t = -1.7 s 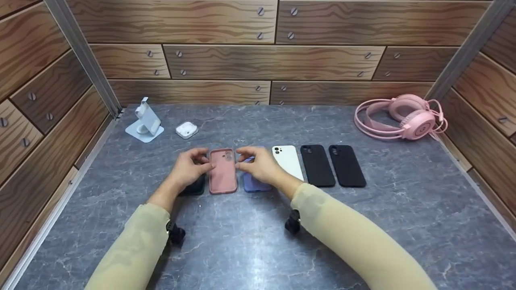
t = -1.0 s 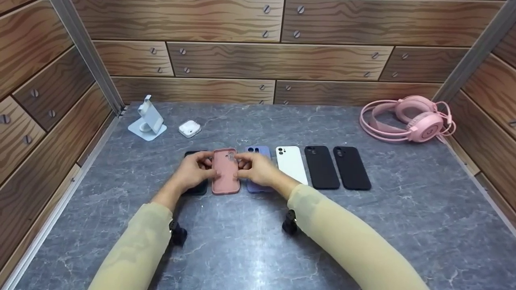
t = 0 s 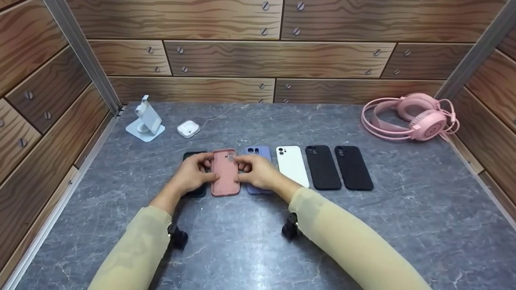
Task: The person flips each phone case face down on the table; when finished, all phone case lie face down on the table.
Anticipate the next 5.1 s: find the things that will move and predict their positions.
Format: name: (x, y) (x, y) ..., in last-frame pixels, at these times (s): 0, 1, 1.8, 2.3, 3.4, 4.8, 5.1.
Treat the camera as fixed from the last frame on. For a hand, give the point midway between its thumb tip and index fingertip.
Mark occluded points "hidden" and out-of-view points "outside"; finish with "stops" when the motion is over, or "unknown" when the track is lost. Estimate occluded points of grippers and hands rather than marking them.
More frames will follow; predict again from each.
left hand: (225, 169) (224, 169) (223, 165) (225, 162) (230, 159) (236, 160) (239, 162)
right hand: (242, 172) (243, 172) (244, 172) (244, 173) (243, 174) (242, 161) (244, 156)

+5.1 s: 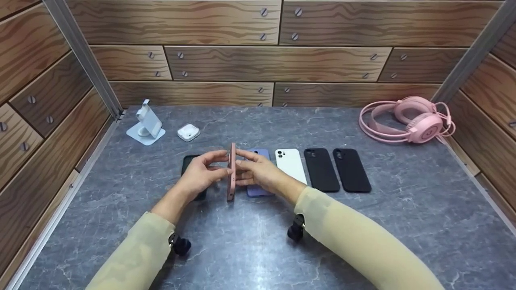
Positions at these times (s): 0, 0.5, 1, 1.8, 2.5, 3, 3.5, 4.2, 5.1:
left hand: (238, 165) (241, 168) (243, 169) (239, 165) (228, 161) (227, 161) (226, 165) stops
right hand: (243, 159) (243, 161) (244, 161) (248, 156) (248, 160) (246, 163) (246, 165) (246, 170) (246, 170)

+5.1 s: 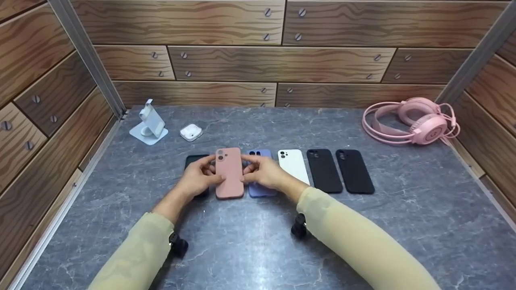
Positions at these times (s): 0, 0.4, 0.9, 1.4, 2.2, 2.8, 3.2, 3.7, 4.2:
left hand: (230, 169) (230, 170) (229, 171) (225, 166) (198, 160) (196, 168) stops
right hand: (248, 170) (249, 171) (249, 174) (249, 174) (241, 162) (222, 166) (217, 170) (215, 174) (214, 177)

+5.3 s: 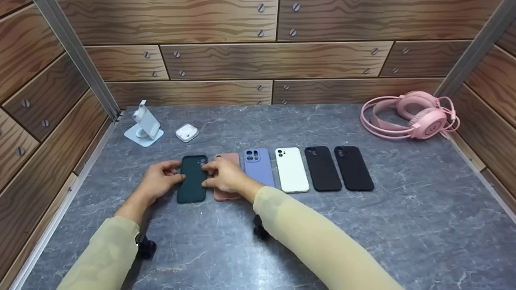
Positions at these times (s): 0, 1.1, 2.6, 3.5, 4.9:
dark green phone case: (193, 179) (194, 175) (198, 173) (204, 172) (207, 173)
left hand: (193, 172) (196, 163) (203, 163) (211, 168) (216, 172)
right hand: (211, 179) (213, 177) (213, 166) (214, 158) (222, 159)

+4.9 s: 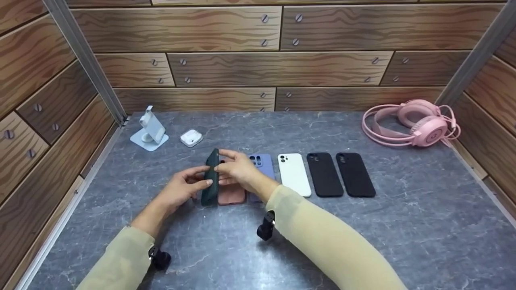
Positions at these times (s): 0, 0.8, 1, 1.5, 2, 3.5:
dark green phone case: (210, 177) (203, 174) (202, 175) (200, 175) (200, 178) (198, 181)
left hand: (220, 177) (207, 170) (206, 170) (203, 169) (204, 171) (201, 174)
right hand: (226, 164) (223, 166) (222, 169) (221, 169) (222, 173) (222, 174)

